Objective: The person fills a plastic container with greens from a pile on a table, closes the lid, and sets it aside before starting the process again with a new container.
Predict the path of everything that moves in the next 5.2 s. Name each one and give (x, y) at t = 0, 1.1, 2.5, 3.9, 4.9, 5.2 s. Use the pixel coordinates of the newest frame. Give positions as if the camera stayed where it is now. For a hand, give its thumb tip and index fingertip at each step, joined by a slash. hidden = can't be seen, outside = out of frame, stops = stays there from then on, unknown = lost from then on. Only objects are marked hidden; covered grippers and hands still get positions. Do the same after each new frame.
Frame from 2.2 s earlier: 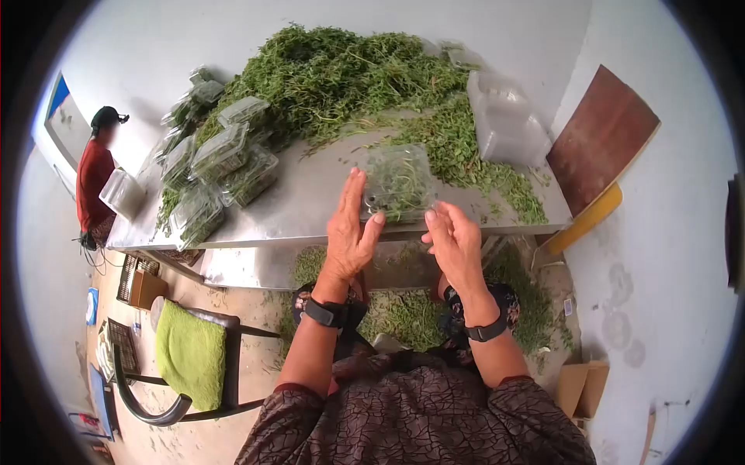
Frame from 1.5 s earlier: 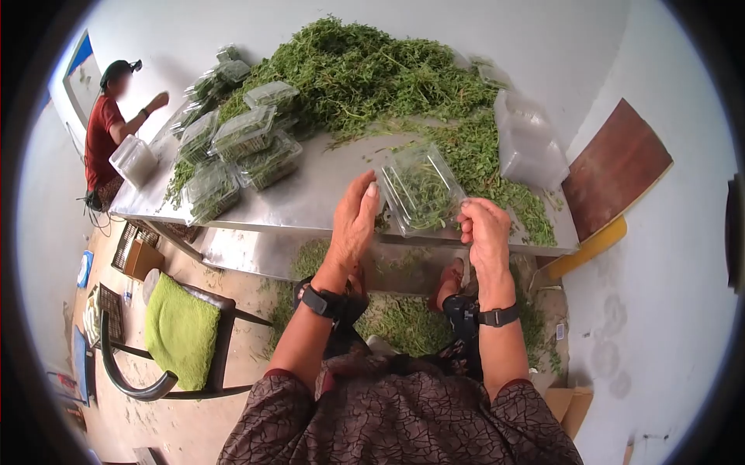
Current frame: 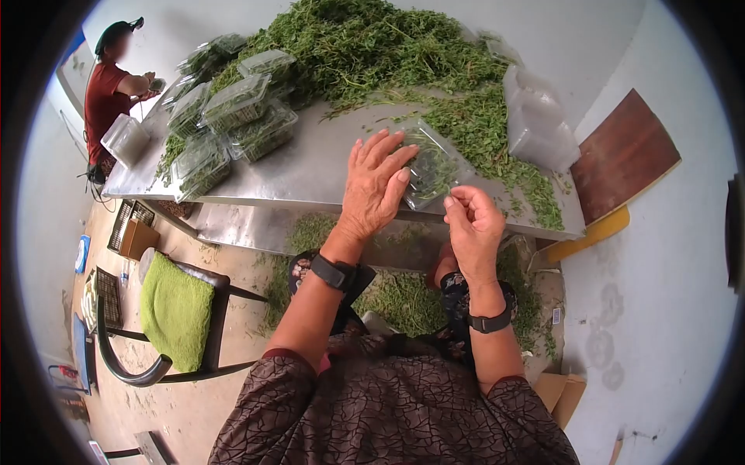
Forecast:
left hand: (406, 173)/(412, 149) (406, 173)/(413, 150) (440, 205)/(411, 146) stops
right hand: (447, 197)/(449, 192) (465, 192)/(459, 194) (466, 198)/(461, 199) (471, 181)/(475, 180) (450, 215)/(448, 202) (445, 221)/(446, 206)

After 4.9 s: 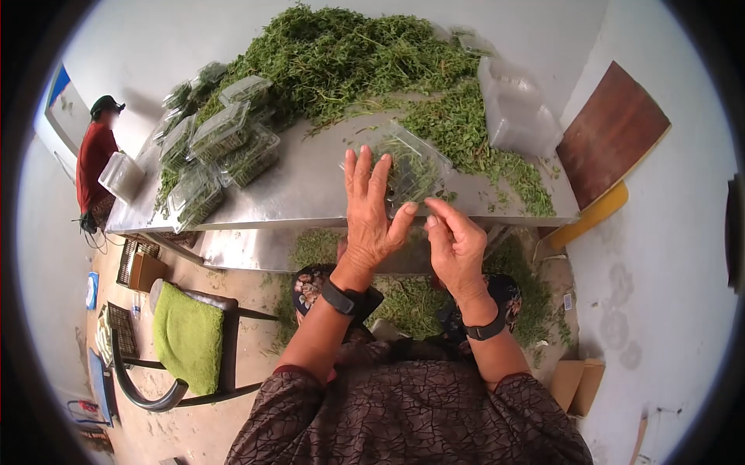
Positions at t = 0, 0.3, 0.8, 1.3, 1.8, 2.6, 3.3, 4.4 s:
right hand: (432, 216)/(429, 203) (429, 222)/(427, 208) (422, 218)/(423, 200) (428, 214)/(423, 197) (427, 220)/(428, 195) (422, 214)/(415, 193) (458, 202)/(452, 192) (457, 169)/(453, 182)

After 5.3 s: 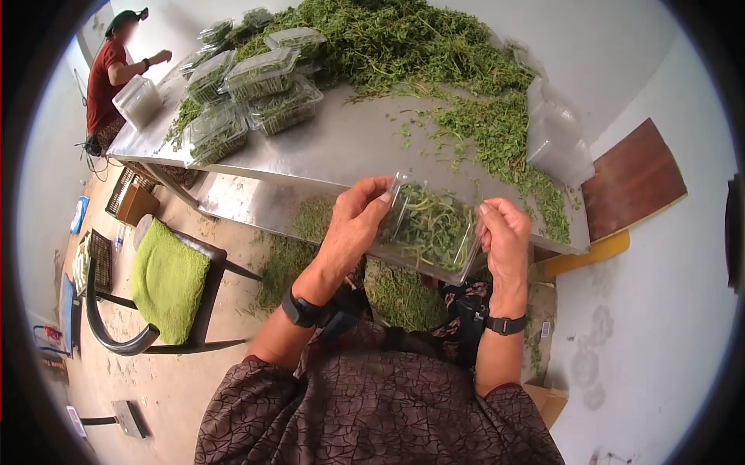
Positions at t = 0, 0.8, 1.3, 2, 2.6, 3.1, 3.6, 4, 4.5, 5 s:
clear plastic clamshell container of greens: (428, 228) (433, 212) (436, 181) (436, 159) (432, 156) (434, 158) (441, 160) stops
left hand: (391, 192)/(396, 191) (396, 163)/(402, 162) (395, 139)/(399, 138) (397, 131)/(401, 125) (398, 130)/(403, 120) (397, 130)/(404, 123) (397, 130)/(403, 127) (401, 134)/(401, 128) (399, 138)/(402, 130) (396, 139)/(403, 128)
right hand: (482, 204)/(474, 208) (489, 208)/(489, 206) (487, 186)/(490, 182) (491, 163)/(483, 140) (488, 168)/(453, 141) (487, 171)/(463, 139) (489, 161)/(495, 151) (488, 163)/(493, 158) (494, 168)/(495, 156) (496, 170)/(496, 155)

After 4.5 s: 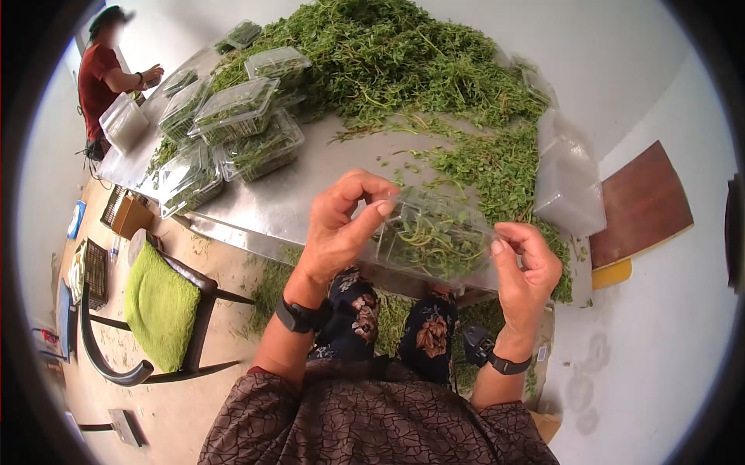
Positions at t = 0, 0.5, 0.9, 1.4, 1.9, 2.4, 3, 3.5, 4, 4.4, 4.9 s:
clear plastic clamshell container of greens: (436, 237) (435, 237) (437, 234) (437, 234) (436, 234) (438, 234) (436, 234) (436, 234) (436, 229) (442, 195) (427, 198)
left hand: (388, 205)/(391, 194) (384, 208)/(392, 195) (381, 206)/(389, 196) (381, 206)/(387, 197) (381, 208)/(386, 200) (381, 207)/(388, 200) (381, 205)/(386, 199) (382, 205)/(384, 199) (386, 196)/(389, 181) (383, 205)/(376, 168) (381, 205)/(379, 169)
right hand: (496, 242)/(499, 228) (499, 245)/(501, 229) (502, 244)/(502, 229) (502, 244)/(502, 228) (500, 245)/(503, 231) (502, 244)/(503, 231) (503, 241)/(502, 230) (504, 242)/(504, 230) (503, 231)/(502, 219) (496, 218)/(489, 224) (477, 227)/(470, 218)

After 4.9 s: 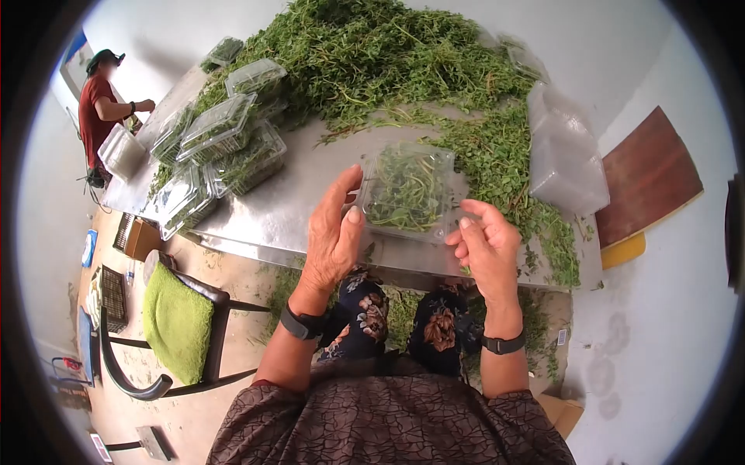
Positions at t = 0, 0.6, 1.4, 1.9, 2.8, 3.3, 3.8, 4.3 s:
left hand: (358, 204)/(356, 169) (382, 219)/(364, 170) (370, 210)/(362, 168) stops
right hand: (466, 216)/(459, 207) (452, 211)/(448, 192) (450, 206)/(444, 202) (450, 213)/(442, 213) stops

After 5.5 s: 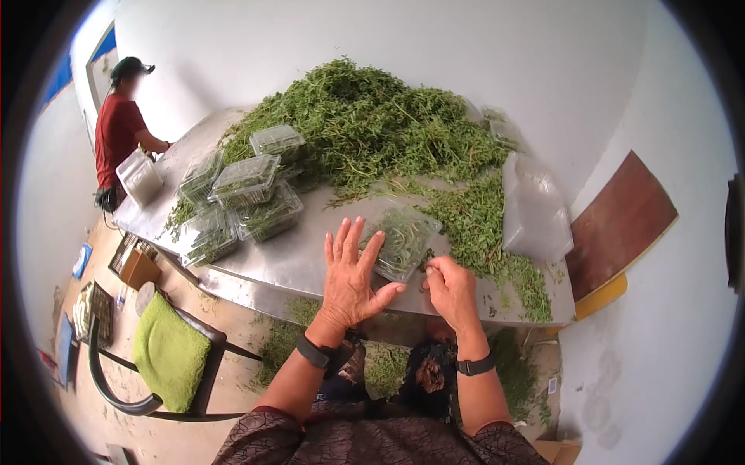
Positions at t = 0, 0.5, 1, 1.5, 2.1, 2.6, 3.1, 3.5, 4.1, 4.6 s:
clear plastic clamshell container of greens: (400, 243) (392, 235) (385, 231) (388, 226) (387, 228) (381, 236) (385, 235) (389, 233) stops
bunch of leafy greens: hidden hidden (356, 139) (349, 147) (362, 164) (394, 174) (402, 171) stops
left hand: (407, 288)/(380, 235) (399, 282)/(377, 230) (398, 283)/(377, 231) (392, 285)/(380, 236) (396, 282)/(379, 234) stops
right hand: (428, 269)/(427, 269) (435, 175)/(449, 135) (369, 133)/(367, 91) (346, 151)/(341, 112) (374, 155)/(365, 133) (432, 188)/(427, 147) (456, 251)/(464, 226) (455, 259)/(464, 235) stops

